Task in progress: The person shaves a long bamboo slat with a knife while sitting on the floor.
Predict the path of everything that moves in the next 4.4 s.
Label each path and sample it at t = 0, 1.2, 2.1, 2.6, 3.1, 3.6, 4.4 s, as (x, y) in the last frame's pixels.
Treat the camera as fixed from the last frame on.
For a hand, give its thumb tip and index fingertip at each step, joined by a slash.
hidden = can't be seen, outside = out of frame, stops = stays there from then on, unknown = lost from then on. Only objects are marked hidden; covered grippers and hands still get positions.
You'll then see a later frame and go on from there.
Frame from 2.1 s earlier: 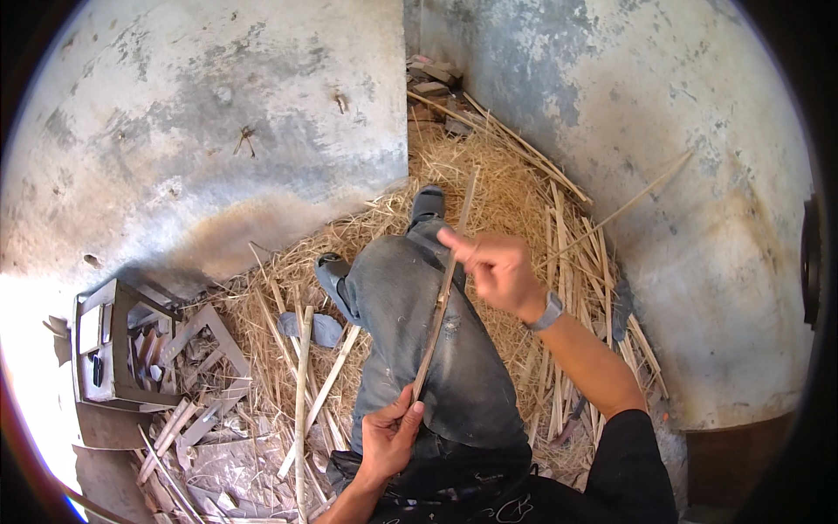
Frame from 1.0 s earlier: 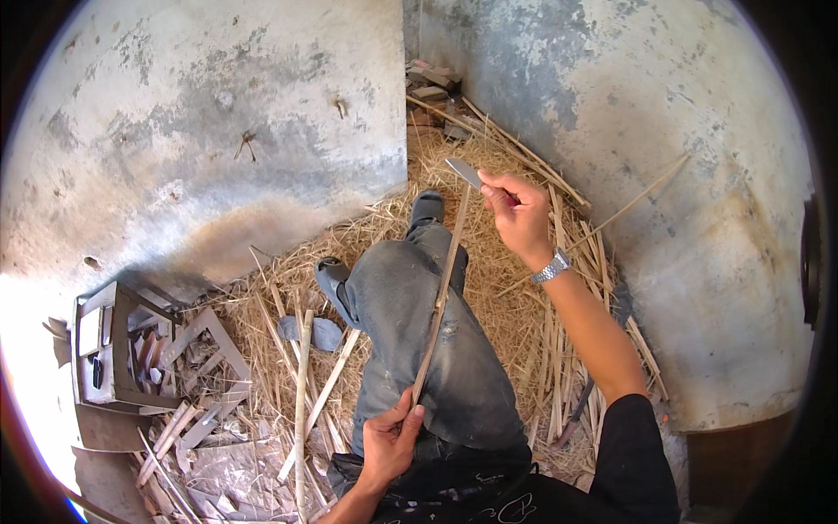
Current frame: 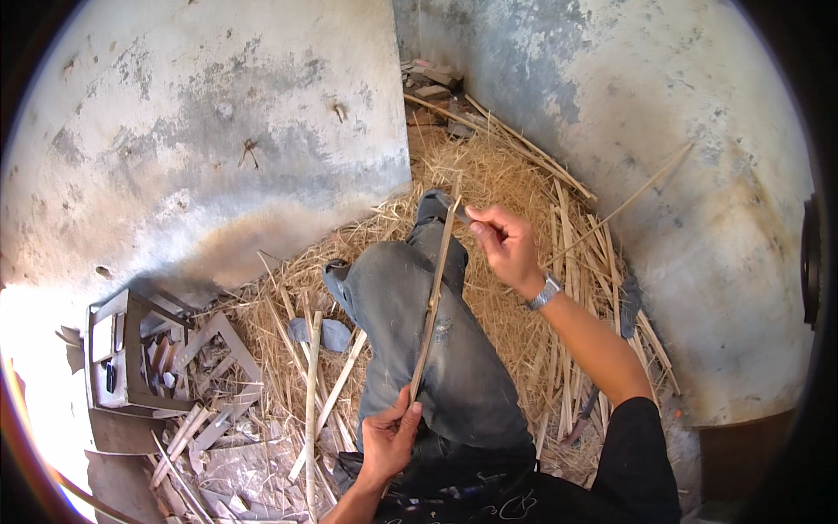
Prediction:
small knife with pink handle: (475, 220) (488, 273) (579, 218) (471, 191) (471, 276) (484, 281) (542, 236)
right hand: (477, 220)/(470, 211) (483, 279)/(476, 265) (559, 232)/(573, 208) (481, 194)/(470, 173) (472, 275)/(462, 261) (486, 291)/(473, 276) (521, 247)/(530, 231)

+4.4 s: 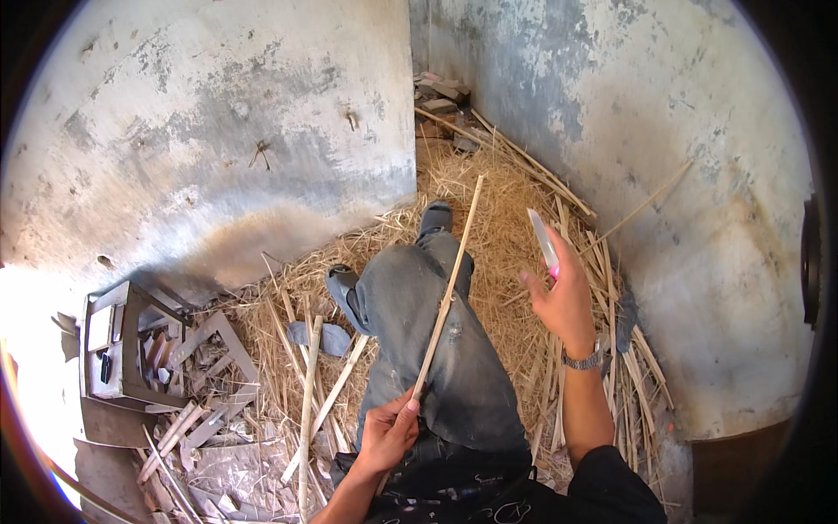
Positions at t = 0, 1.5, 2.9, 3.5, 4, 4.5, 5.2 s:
small knife with pink handle: (546, 248) (455, 252) (469, 208) (470, 198) (445, 292) (456, 269) (468, 239)
right hand: (526, 257)/(534, 242) (470, 255)/(445, 240) (477, 211)/(467, 201) (475, 208)/(463, 201) (461, 285)/(448, 276) (470, 264)/(456, 252) (479, 245)/(467, 237)

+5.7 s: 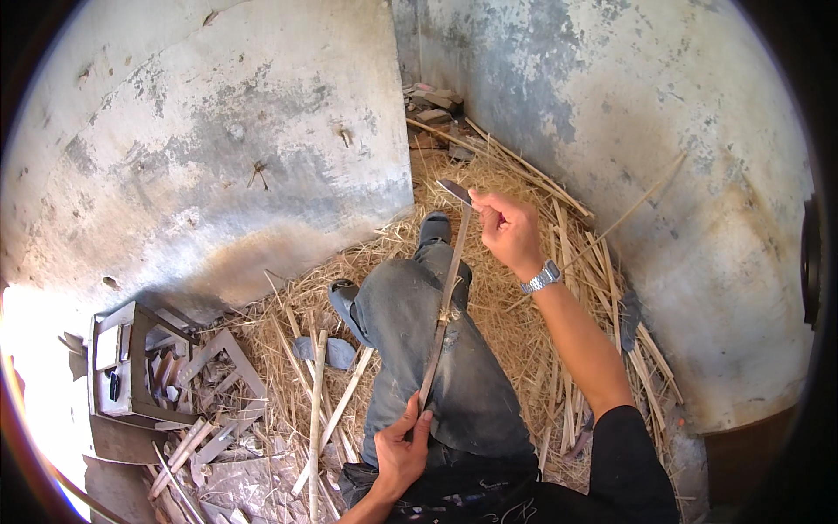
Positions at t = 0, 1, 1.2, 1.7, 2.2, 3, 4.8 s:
small knife with pink handle: (473, 202) (480, 287) (472, 297) (573, 237) (503, 272) (456, 304) (478, 278)
left hand: (427, 414)/(414, 396) (427, 411)/(415, 392) (428, 411)/(415, 392) (424, 410)/(413, 390) (422, 417)/(418, 403) (423, 412)/(413, 401) (416, 421)/(427, 435)
right hand: (487, 206)/(472, 195) (480, 294)/(474, 284) (455, 311)/(469, 316) (548, 254)/(559, 245) (497, 272)/(501, 285) (447, 315)/(476, 322) (468, 287)/(497, 296)

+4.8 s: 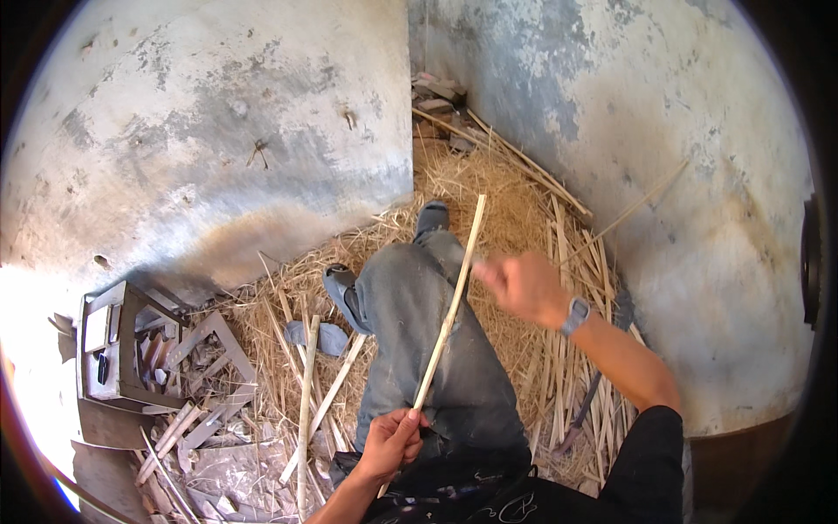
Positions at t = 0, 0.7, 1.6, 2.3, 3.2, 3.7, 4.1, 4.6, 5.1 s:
small knife with pink handle: (482, 267) (472, 259) (485, 219) (482, 240) (514, 177) (495, 199) (481, 223) (486, 209) (485, 219)
left hand: (413, 411)/(424, 426) (414, 408)/(422, 424) (415, 409)/(421, 425) (408, 402)/(407, 432) (411, 406)/(414, 435) (408, 405)/(411, 434) (412, 406)/(414, 433) stops
right hand: (473, 275)/(499, 286) (463, 283)/(486, 292) (469, 244)/(506, 265) (472, 258)/(506, 279) (495, 194)/(534, 224) (497, 204)/(487, 195) (496, 232)/(476, 209) (490, 226)/(475, 210) (490, 233)/(479, 215)

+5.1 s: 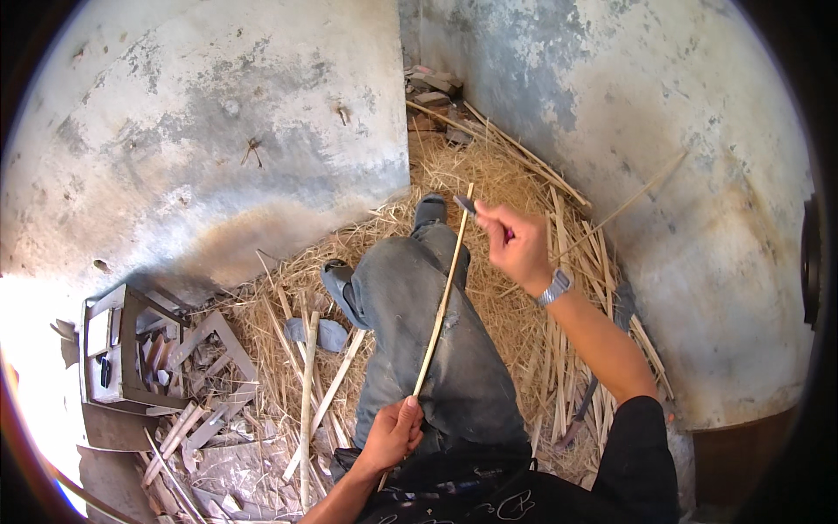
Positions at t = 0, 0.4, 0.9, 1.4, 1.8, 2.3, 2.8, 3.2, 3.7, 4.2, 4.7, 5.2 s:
long bamboo slat: (443, 309) (442, 308) (439, 311) (445, 311) (448, 310) (450, 313) (456, 311) (462, 311) stops
small knife with pink handle: (481, 214) (478, 219) (457, 300) (450, 320) (465, 236) (471, 210) (478, 190) (508, 167) (508, 186) (514, 190) (514, 192) (511, 205)
left hand: (410, 397)/(414, 426) (411, 398)/(416, 426) (411, 401)/(415, 427) (417, 401)/(418, 425) (419, 403)/(417, 426) (423, 405)/(421, 422) (429, 409)/(429, 402) (429, 413)/(426, 398) stops
right hand: (486, 227)/(473, 209) (485, 225)/(473, 205) (477, 298)/(454, 283) (477, 302)/(455, 300) (478, 264)/(455, 243) (487, 214)/(470, 201) (487, 193)/(477, 180) (511, 173)/(503, 160) (515, 191)/(507, 179) (522, 191)/(512, 180) (524, 193)/(513, 183) (515, 204)/(509, 199)

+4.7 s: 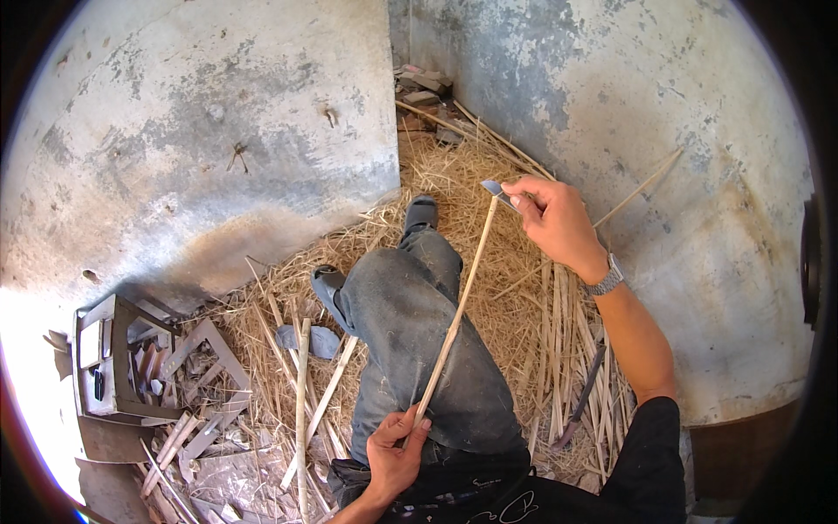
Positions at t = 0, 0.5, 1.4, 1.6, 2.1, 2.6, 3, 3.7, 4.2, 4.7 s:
small knife with pink handle: (511, 198) (508, 212) (512, 289) (515, 292) (503, 231) (537, 296) (608, 316) (480, 265) (484, 304) (519, 255)
left hand: (426, 424)/(422, 409) (427, 423)/(421, 405) (425, 420)/(421, 402) (425, 421)/(420, 403) (424, 421)/(418, 397) (431, 413)/(426, 387) (431, 407)/(424, 382) (421, 420)/(420, 410) (422, 424)/(419, 413) (422, 417)/(426, 406)
right hand: (520, 199)/(510, 189) (512, 211)/(505, 206) (506, 279)/(516, 283) (504, 278)/(511, 286) (484, 236)/(511, 257) (516, 283)/(525, 310) (600, 319)/(602, 330) (487, 264)/(506, 282) (489, 300)/(513, 320) (518, 254)/(526, 283)

